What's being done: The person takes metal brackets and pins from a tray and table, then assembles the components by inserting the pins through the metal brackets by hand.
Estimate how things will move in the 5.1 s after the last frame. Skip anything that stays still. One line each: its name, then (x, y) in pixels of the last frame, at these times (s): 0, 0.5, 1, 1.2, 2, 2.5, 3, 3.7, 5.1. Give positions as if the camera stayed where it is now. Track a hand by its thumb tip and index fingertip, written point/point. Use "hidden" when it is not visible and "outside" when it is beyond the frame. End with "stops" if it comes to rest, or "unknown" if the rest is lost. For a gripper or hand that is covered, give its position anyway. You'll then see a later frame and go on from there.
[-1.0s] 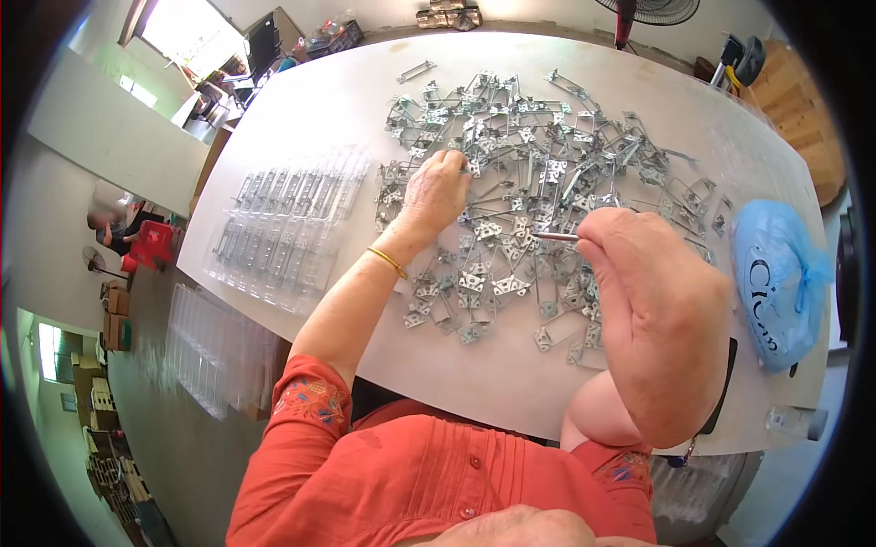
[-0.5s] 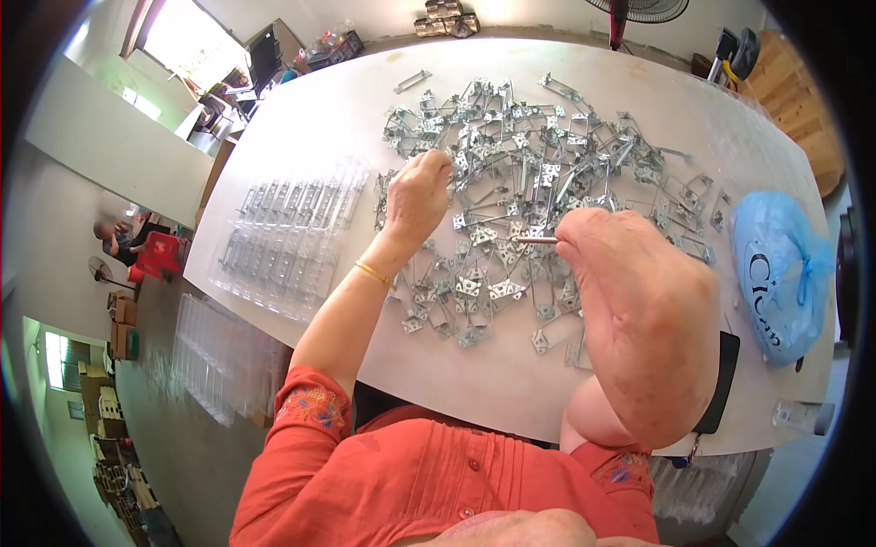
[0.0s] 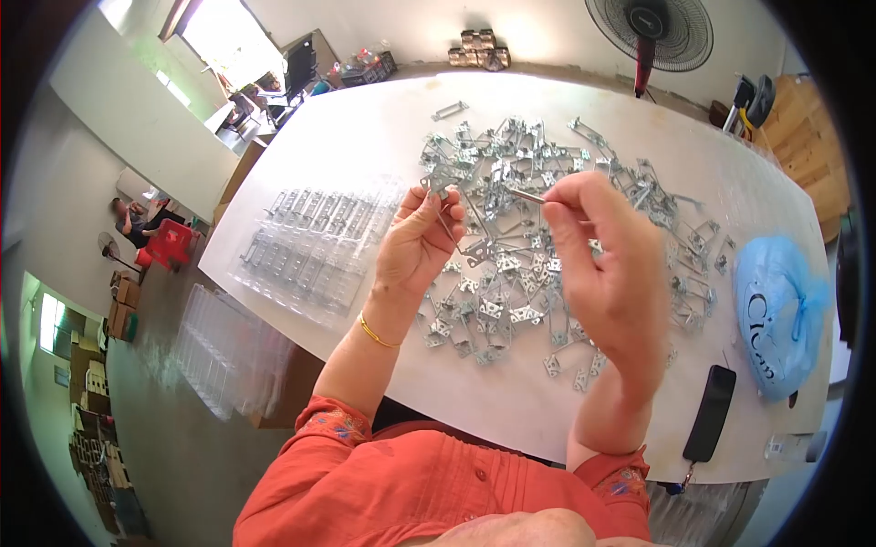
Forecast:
slim metal pin: (526, 196) (442, 197) (470, 201) (463, 225) (456, 229) (447, 236) (441, 238) (445, 242) (462, 224)
metal bracket with two rods: (449, 212) (406, 180) (447, 233) (452, 254) (451, 263) (449, 271) (448, 271) (446, 271) (450, 260)
left hand: (430, 197)/(427, 193) (384, 179)/(382, 174) (390, 199)/(443, 210) (422, 215)/(460, 249) (432, 249)/(451, 262) (422, 255)/(481, 254) (422, 273)/(484, 256) (426, 283)/(477, 254) (428, 265)/(477, 248)
right hand: (560, 207)/(565, 208) (463, 205)/(461, 210) (498, 204)/(500, 200) (488, 229)/(490, 221) (474, 229)/(474, 221) (454, 275)/(451, 261) (466, 249)/(459, 238) (474, 258)/(463, 245) (481, 230)/(482, 223)

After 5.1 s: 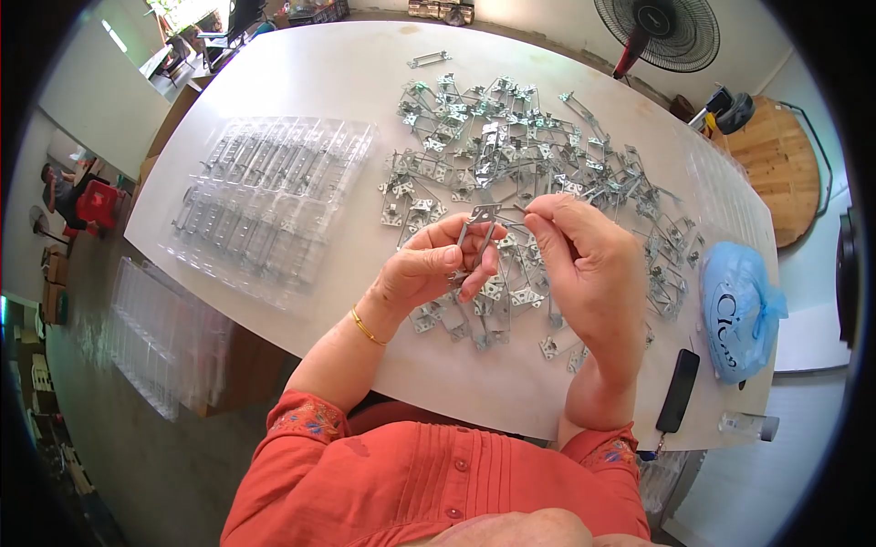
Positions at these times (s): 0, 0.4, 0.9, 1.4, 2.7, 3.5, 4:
slim metal pin: (517, 209) (507, 217) (507, 222) (503, 225) (490, 208) (489, 217) (477, 234)
metal bracket with two rods: (475, 243) (476, 245) (477, 249) (493, 259) (466, 246) (466, 246) (464, 256)
left hand: (453, 249)/(502, 230) (453, 257)/(502, 230) (460, 266)/(502, 232) (473, 279)/(506, 248) (447, 243)/(498, 232) (457, 246)/(489, 219) (445, 240)/(489, 220)
right hand: (542, 221)/(543, 212) (531, 227)/(531, 225) (531, 232)/(532, 229) (524, 234)/(516, 236) (511, 220)/(518, 217) (505, 227)/(517, 234) (501, 235)/(505, 230)

